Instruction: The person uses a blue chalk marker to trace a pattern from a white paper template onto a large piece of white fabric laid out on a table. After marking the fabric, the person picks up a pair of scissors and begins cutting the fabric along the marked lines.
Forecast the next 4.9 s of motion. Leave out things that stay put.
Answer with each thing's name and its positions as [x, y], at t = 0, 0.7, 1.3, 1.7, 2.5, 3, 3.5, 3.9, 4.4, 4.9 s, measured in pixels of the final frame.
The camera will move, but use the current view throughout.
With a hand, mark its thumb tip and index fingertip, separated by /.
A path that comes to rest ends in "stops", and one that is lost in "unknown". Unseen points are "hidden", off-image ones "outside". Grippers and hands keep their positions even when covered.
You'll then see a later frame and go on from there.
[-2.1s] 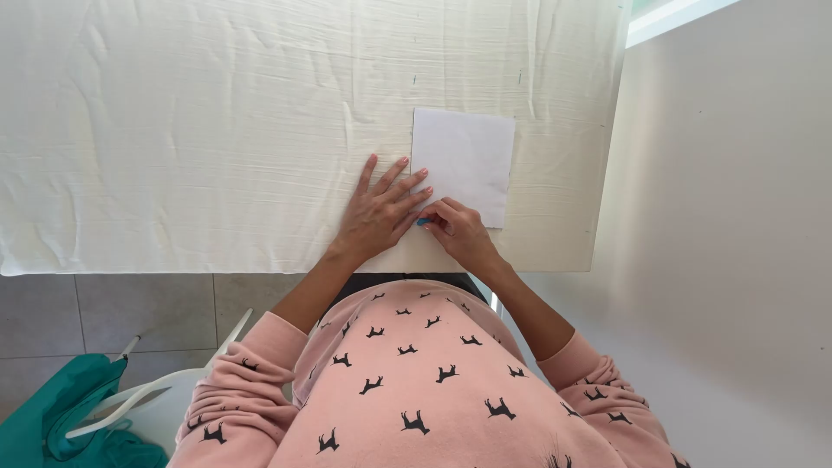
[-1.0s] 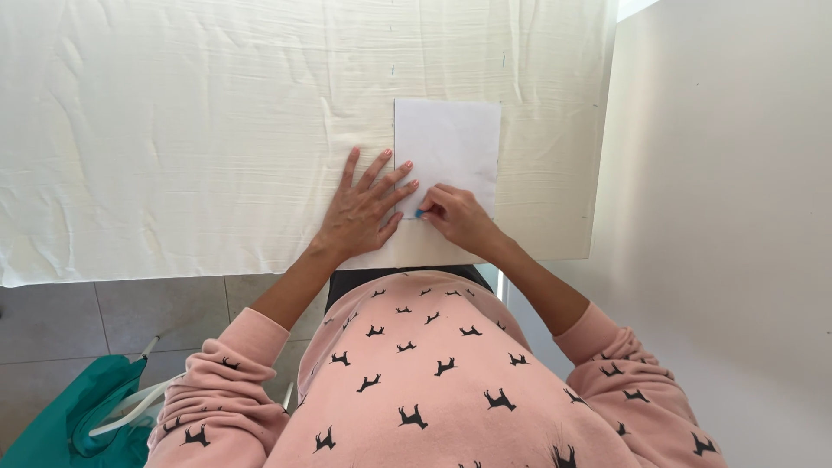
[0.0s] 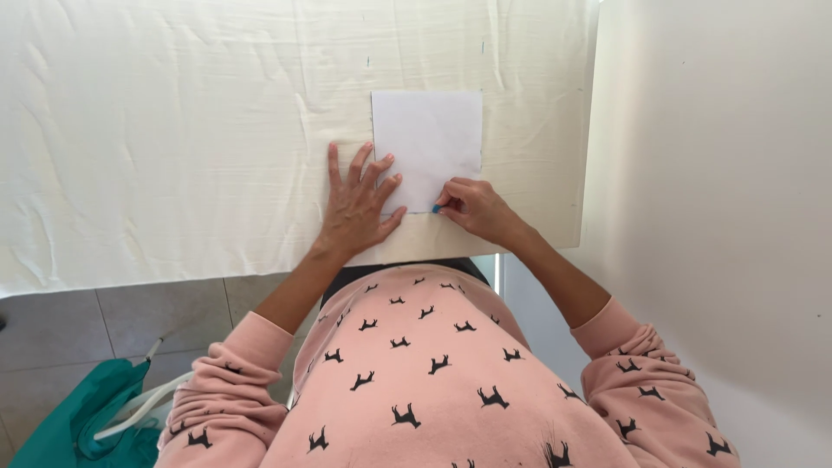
white square paper template: [428, 152] [428, 152] [428, 152] [428, 152] [537, 107] [582, 120] [615, 229] [680, 256] [500, 180] [265, 45]
blue tailor's chalk: [435, 209] [455, 205] [464, 205] [501, 168] [565, 140] [612, 146] [614, 290] [659, 319] [503, 230] [324, 76]
left hand: [405, 207]/[396, 180] [430, 208]/[397, 178] [430, 211]/[398, 178] [429, 213]/[398, 179] [260, 164]/[218, 135] [211, 128]/[166, 80] outside [607, 125]/[626, 82] [394, 94]/[465, 110] [205, 48]/[207, 33]
right hand: [442, 214]/[443, 208] [461, 211]/[461, 204] [469, 209]/[471, 201] [501, 175]/[507, 167] [562, 144]/[572, 140] [606, 147]/[614, 152] [606, 290]/[627, 295] [653, 320]/[674, 328] [498, 233]/[517, 227] [320, 79]/[327, 77]

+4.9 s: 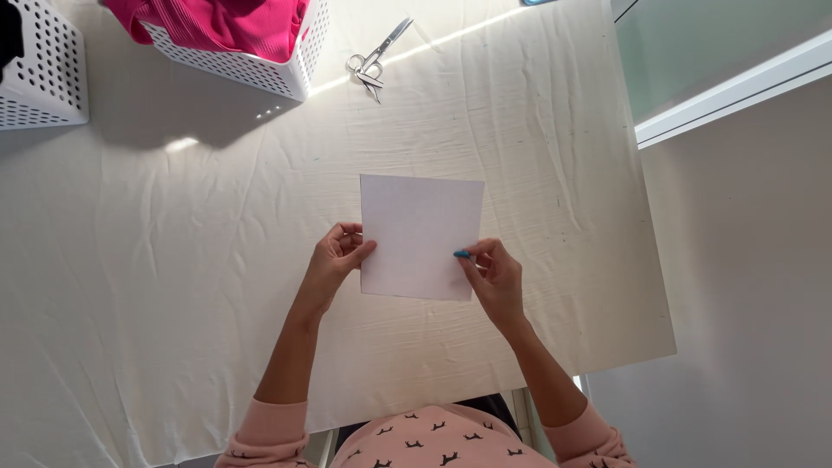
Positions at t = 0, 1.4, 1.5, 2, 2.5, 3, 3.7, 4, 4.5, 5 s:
white square paper template: [419, 238] [418, 205] stops
blue tailor's chalk: [463, 254] [493, 239] [476, 240] [471, 236] [473, 235] [471, 235] [373, 171] [369, 169] [371, 181] [374, 202]
left hand: [375, 245]/[368, 230] [380, 207]/[378, 216] [380, 207]/[378, 216] [381, 208]/[378, 218] [380, 209]/[374, 221] [433, 248]/[439, 223] stops
right hand: [460, 256]/[465, 254] [492, 237]/[493, 236] [473, 240]/[471, 237] [470, 236]/[468, 237] [470, 236]/[469, 236] [470, 236]/[468, 234] [373, 167]/[374, 158] [369, 166]/[371, 160] [373, 178]/[374, 172] [375, 202]/[376, 193]

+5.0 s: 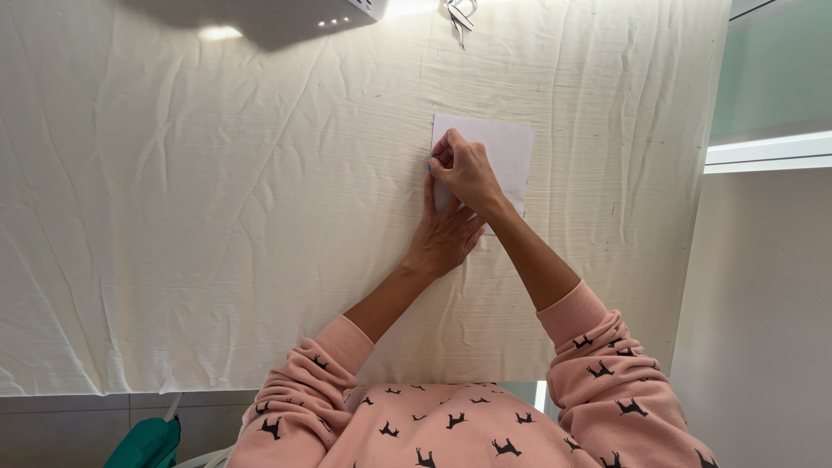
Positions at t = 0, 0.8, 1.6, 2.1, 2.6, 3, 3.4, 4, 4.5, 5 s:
white square paper template: [480, 177] [480, 177] [480, 177] [480, 177] [480, 177] [480, 177] [480, 177] [480, 177] [478, 171] [474, 274]
blue tailor's chalk: [430, 165] [445, 145] [424, 200] [424, 220] [436, 223] [428, 227] [425, 226] [551, 197] [522, 187] [511, 288]
left hand: [481, 229]/[493, 206] [441, 161]/[449, 131] [441, 183]/[449, 130] [443, 183]/[449, 129] [440, 183]/[448, 129] [443, 195]/[459, 154] [442, 199]/[457, 167] [447, 203]/[458, 167] [445, 203]/[459, 163] [407, 251]/[421, 227]
right hand: [431, 165]/[435, 156] [452, 140]/[451, 133] [424, 206]/[434, 201] [426, 224]/[436, 221] [437, 227]/[439, 221] [431, 227]/[430, 218] [429, 225]/[424, 215] [556, 202]/[558, 197] [523, 189]/[527, 184] [511, 295]/[514, 285]

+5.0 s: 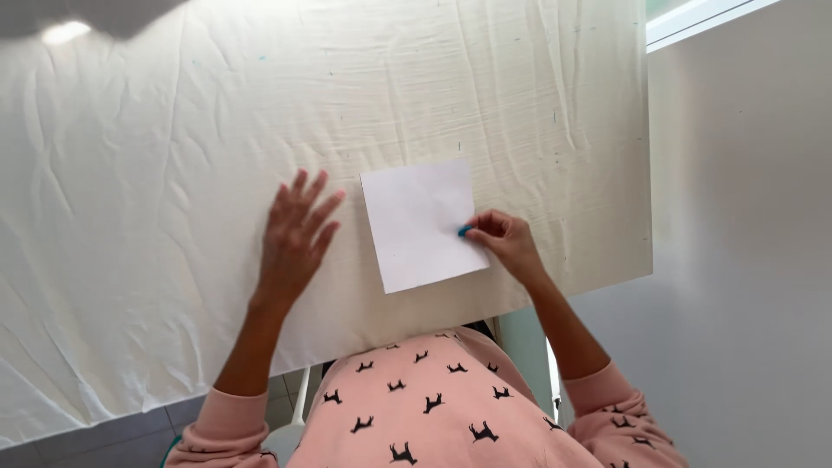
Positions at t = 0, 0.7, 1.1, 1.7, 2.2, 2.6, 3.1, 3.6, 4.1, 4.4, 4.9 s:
white square paper template: [424, 225] [415, 243] stops
blue tailor's chalk: [464, 230] [455, 252] [536, 245] [453, 313] [489, 294] [468, 276] [477, 272] [454, 287] [501, 284] [462, 299] [469, 297]
left hand: [339, 220]/[345, 192] [371, 251]/[375, 223] [374, 251]/[376, 221] [377, 254]/[377, 222] [380, 262]/[379, 227] [380, 263]/[378, 227] [381, 265]/[380, 229] [380, 262]/[379, 225] [381, 264]/[380, 225] [385, 268]/[382, 226] [386, 271]/[384, 228]
right hand: [464, 237]/[467, 226] [456, 257]/[458, 249] [536, 248]/[539, 245] [451, 310]/[452, 308] [489, 295]/[488, 295] [471, 280]/[473, 274] [476, 276]/[481, 273] [454, 286]/[455, 285] [502, 285]/[504, 284] [461, 298]/[462, 297] [470, 298]/[472, 299]

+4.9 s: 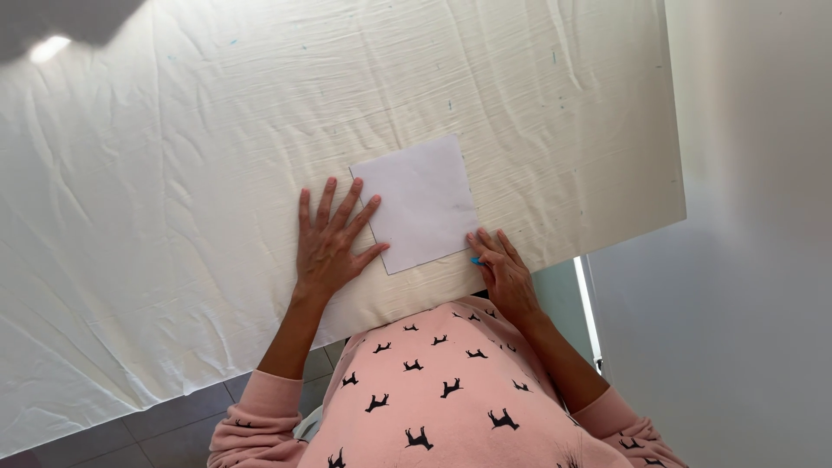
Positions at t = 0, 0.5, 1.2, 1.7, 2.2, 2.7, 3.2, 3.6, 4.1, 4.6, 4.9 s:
blue tailor's chalk: [476, 260] [373, 173] [349, 165] [387, 250] [388, 271] [365, 211] [385, 208] [401, 271] [398, 273] [437, 254] [451, 251]
left hand: [390, 242]/[381, 198] [389, 242]/[380, 197] [388, 240]/[377, 196] [387, 239]/[378, 196] [387, 239]/[377, 196] [389, 243]/[357, 182] [389, 242]/[360, 186] [393, 261]/[369, 191] [387, 270]/[370, 192] [383, 267]/[370, 186] [368, 259]/[367, 185]
right hand: [477, 260]/[479, 262] [375, 176]/[375, 167] [352, 169]/[353, 161] [391, 256]/[395, 245] [390, 277]/[390, 269] [370, 215]/[371, 209] [388, 208]/[393, 202] [404, 272]/[398, 268] [399, 270]/[396, 271] [437, 257]/[432, 253] [453, 253]/[446, 251]

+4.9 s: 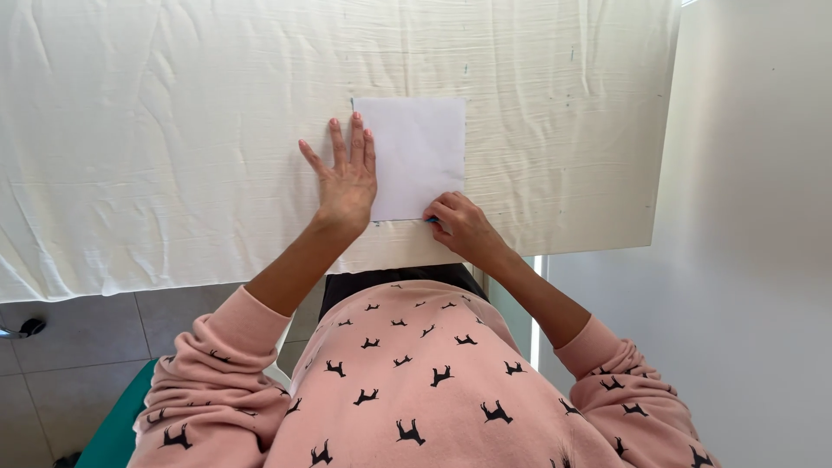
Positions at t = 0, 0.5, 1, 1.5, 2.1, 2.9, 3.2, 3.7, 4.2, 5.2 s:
white square paper template: [411, 159] [411, 159] [411, 159] [411, 159] [454, 135] [626, 147] [765, 234] [692, 240] [558, 199] [279, 25]
blue tailor's chalk: [432, 220] [441, 216] [453, 218] [487, 182] [503, 149] [647, 185] hidden hidden hidden [349, 21]
left hand: [344, 213]/[364, 136] [351, 218]/[362, 134] [355, 219]/[363, 133] [354, 218]/[362, 134] [360, 193]/[351, 131] [409, 258]/[421, 226] [441, 319]/[448, 323] [421, 278]/[434, 263] outside [222, 6]/outside
right hand: [432, 222]/[427, 218] [443, 223]/[437, 213] [452, 222]/[447, 215] [481, 192]/[483, 181] [496, 154]/[500, 142] [650, 192]/[653, 188] [731, 253]/[717, 238] [681, 225]/[661, 216] [522, 186]/[514, 180] [346, 30]/[345, 22]

